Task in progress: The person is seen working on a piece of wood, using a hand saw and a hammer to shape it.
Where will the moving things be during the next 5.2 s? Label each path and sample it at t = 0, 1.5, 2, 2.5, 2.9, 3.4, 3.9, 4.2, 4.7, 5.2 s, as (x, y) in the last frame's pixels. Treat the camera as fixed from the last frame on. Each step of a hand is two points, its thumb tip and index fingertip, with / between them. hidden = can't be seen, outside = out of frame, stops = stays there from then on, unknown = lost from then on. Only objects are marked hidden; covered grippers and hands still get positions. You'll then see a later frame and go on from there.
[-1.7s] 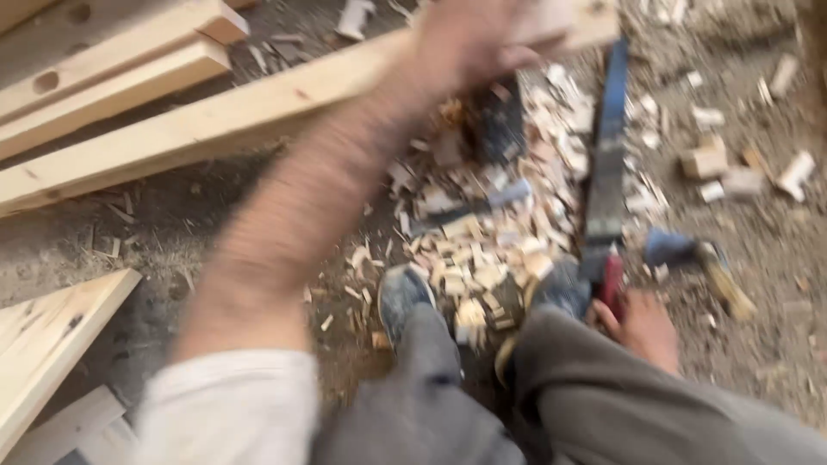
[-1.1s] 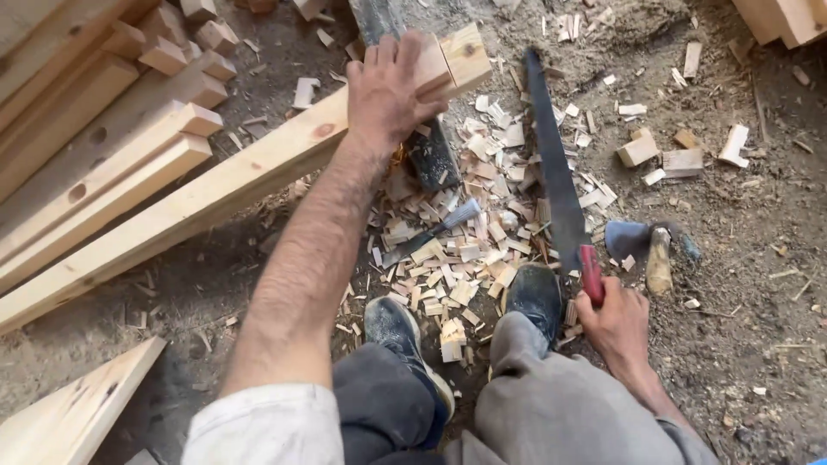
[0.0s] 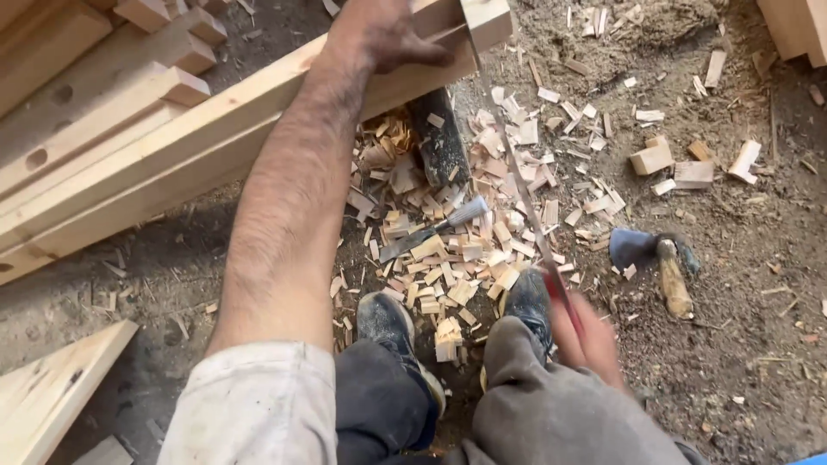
long wooden beam with tenon: (233, 136) (234, 177) (242, 197) (257, 189) (262, 178) (259, 186) (263, 185) (263, 179) (261, 190) (265, 190)
hand saw with red handle: (523, 194) (583, 262) (584, 192) stops
wooden-handled adze hammer: (668, 267) (668, 267) (653, 230) (621, 175) (697, 168) (692, 180) (661, 189) (638, 190) (623, 190) (595, 178)
left hand: (447, 67)/(415, 14) (435, 92)/(414, 73) (435, 137)/(431, 102) (433, 132)/(419, 98) (434, 133)/(420, 101) (434, 139)/(418, 103) (424, 132)/(411, 105) (427, 139)/(411, 105) (425, 139)/(409, 112) (426, 145)/(409, 112)
right hand: (559, 305)/(558, 305) (590, 370)/(604, 353) (666, 210)/(639, 214) (583, 200)/(556, 202) (675, 188)/(617, 190) (670, 186)/(616, 197) (624, 192)/(576, 206) (615, 199)/(574, 206) (617, 198)/(581, 204) (579, 188)/(550, 195)

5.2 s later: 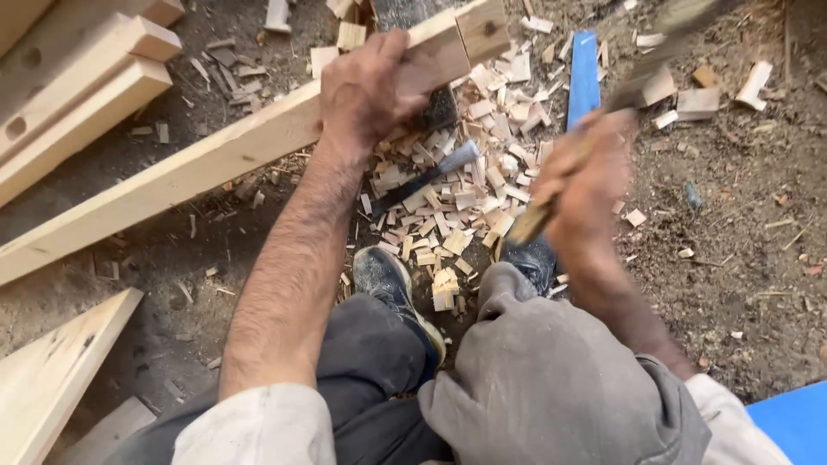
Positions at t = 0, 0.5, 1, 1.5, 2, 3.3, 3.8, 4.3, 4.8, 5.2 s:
long wooden beam with tenon: (246, 145) (237, 145) (235, 149) (206, 169) (204, 167) (225, 151) (227, 158) (219, 150) (221, 148) (228, 152)
wooden-handled adze hammer: (620, 103) (525, 124) (532, 132) (538, 99) (539, 103) (630, 61) (702, 47) (622, 73) (519, 97) (538, 85)
left hand: (422, 82)/(399, 41) (420, 85)/(395, 43) (416, 86)/(392, 45) (453, 112)/(420, 52) (421, 117)/(376, 18) (403, 75)/(368, 11) (399, 78)/(362, 14) stops
right hand: (597, 121)/(563, 132) (543, 140)/(514, 153) (538, 156)/(507, 169) (538, 135)/(506, 155) (542, 128)/(514, 146) (632, 87)/(583, 100) (689, 72)/(631, 82) (606, 93)/(558, 111) (537, 113)/(511, 137) (563, 107)/(531, 128)

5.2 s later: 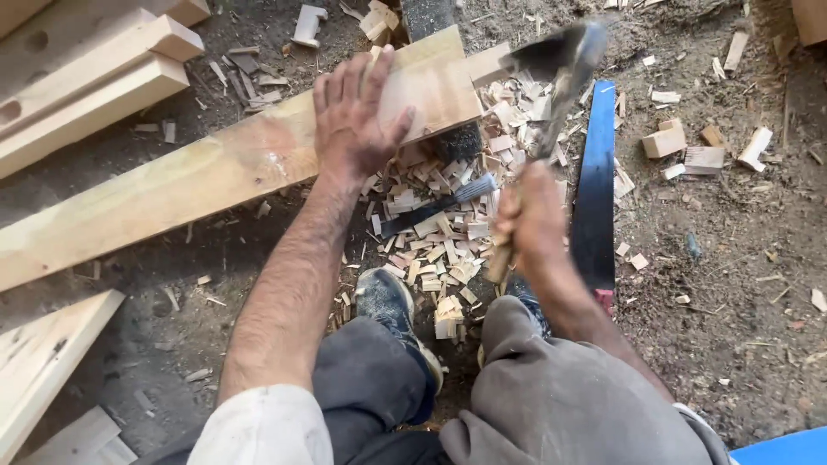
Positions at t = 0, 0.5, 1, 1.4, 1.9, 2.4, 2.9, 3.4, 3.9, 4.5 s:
long wooden beam with tenon: (233, 167) (219, 171) (218, 163) (222, 162) (223, 164) (220, 157) (218, 160) (220, 166) (221, 158) (191, 159)
wooden-handled adze hammer: (545, 136) (531, 133) (605, 116) (602, 119) (617, 113) (537, 122) (501, 128) (577, 115) (585, 114) (573, 145)
left hand: (403, 110)/(377, 49) (401, 112)/(374, 48) (396, 110)/(371, 50) (398, 109)/(372, 50) (395, 107)/(368, 48) (392, 104)/(364, 44) (393, 106)/(366, 46) (391, 104)/(363, 43) (390, 101)/(366, 39) (379, 65)/(353, 49)
right hand: (568, 160)/(536, 175) (549, 153)/(523, 179) (612, 135)/(572, 147) (604, 137)/(567, 155) (623, 137)/(578, 143) (546, 141)/(527, 159) (531, 152)/(506, 170) (597, 137)/(560, 150) (570, 145)/(531, 168) (568, 179)/(550, 188)

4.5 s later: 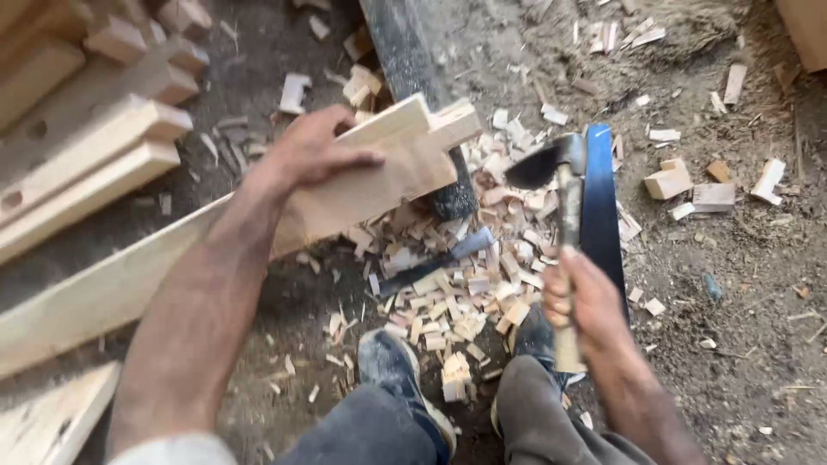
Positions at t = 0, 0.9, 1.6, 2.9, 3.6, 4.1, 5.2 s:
long wooden beam with tenon: (207, 252) (241, 210) (202, 246) (206, 222) (219, 251) (221, 232) (274, 207)
hand saw with red handle: (601, 245) (601, 245) (600, 255) (518, 257) (447, 139) (469, 170) (596, 280)
wooden-handled adze hammer: (569, 232) (796, 210) (689, 128) (689, 128) (689, 128) (689, 128) (694, 51)
left hand: (380, 155)/(357, 138) (396, 129)/(355, 91) (386, 145)/(343, 111) (371, 132)/(331, 87) (379, 143)/(356, 128) (399, 140)/(348, 113) (434, 175)/(383, 146)
right hand: (571, 249)/(555, 258) (800, 192)/(769, 191) (619, 375)/(636, 365) (590, 394)/(590, 401) (490, 223)/(489, 251) (531, 279)/(537, 291) (706, 31)/(699, 50)

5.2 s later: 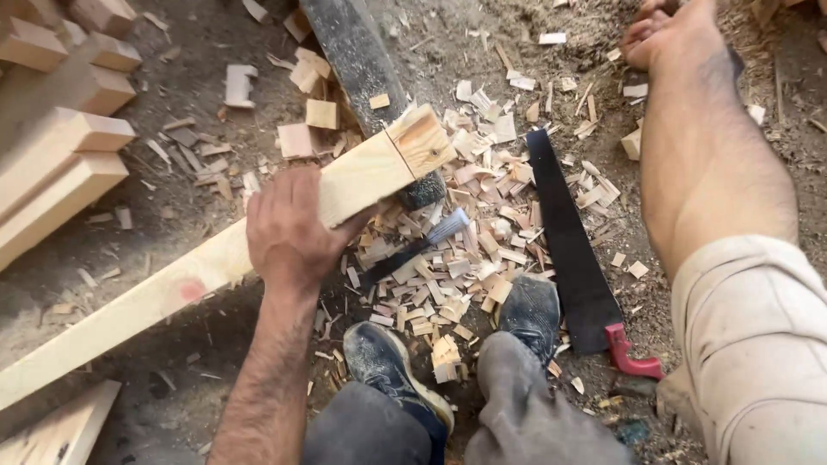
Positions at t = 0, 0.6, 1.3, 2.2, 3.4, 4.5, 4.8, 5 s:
long wooden beam with tenon: (194, 278) (168, 312) (169, 329) (191, 325) (184, 317) stops
wooden-handled adze hammer: (656, 19) (662, 164) (613, 401) (542, 355) (500, 320) (591, 405) (532, 340) (504, 335)
left hand: (375, 204)/(314, 179) (370, 206)/(309, 183) (364, 211)/(313, 183) (367, 216)/(327, 195) (350, 204)/(319, 190) (366, 206)/(311, 195) stops
right hand: outside/(669, 0) (658, 89)/(645, 98) (577, 340)/(566, 320) (564, 262)/(523, 271) (520, 252)/(485, 272) (609, 246)/(549, 267) (565, 243)/(518, 256) (525, 253)/(489, 267)

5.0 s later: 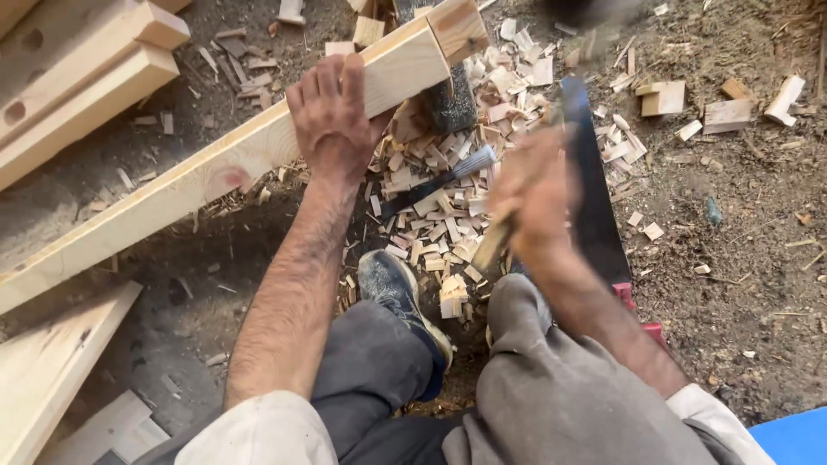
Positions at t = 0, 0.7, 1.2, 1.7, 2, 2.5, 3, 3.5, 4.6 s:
long wooden beam with tenon: (220, 169) (227, 178) (230, 168) (217, 200) (218, 194) (227, 189) (221, 191) (228, 197) (228, 192)
wooden-handled adze hammer: (549, 129) (603, 119) (555, 115) (537, 144) (545, 124) (564, 122) (578, 128) (643, 126) (523, 142)
left hand: (401, 97)/(355, 65) (386, 96)/(359, 73) (380, 97)/(364, 73) (398, 139)/(357, 107) (347, 111)/(318, 91) (353, 114)/(323, 93) (350, 115)/(325, 98) (349, 114)/(319, 95) (348, 113)/(319, 94)
right hand: (561, 137)/(522, 151) (620, 108)/(568, 120) (543, 134)/(513, 157) (546, 172)/(512, 191) (556, 151)/(521, 173) (570, 147)/(532, 167) (557, 146)/(516, 167) (653, 141)/(592, 156) (528, 162)/(504, 179)

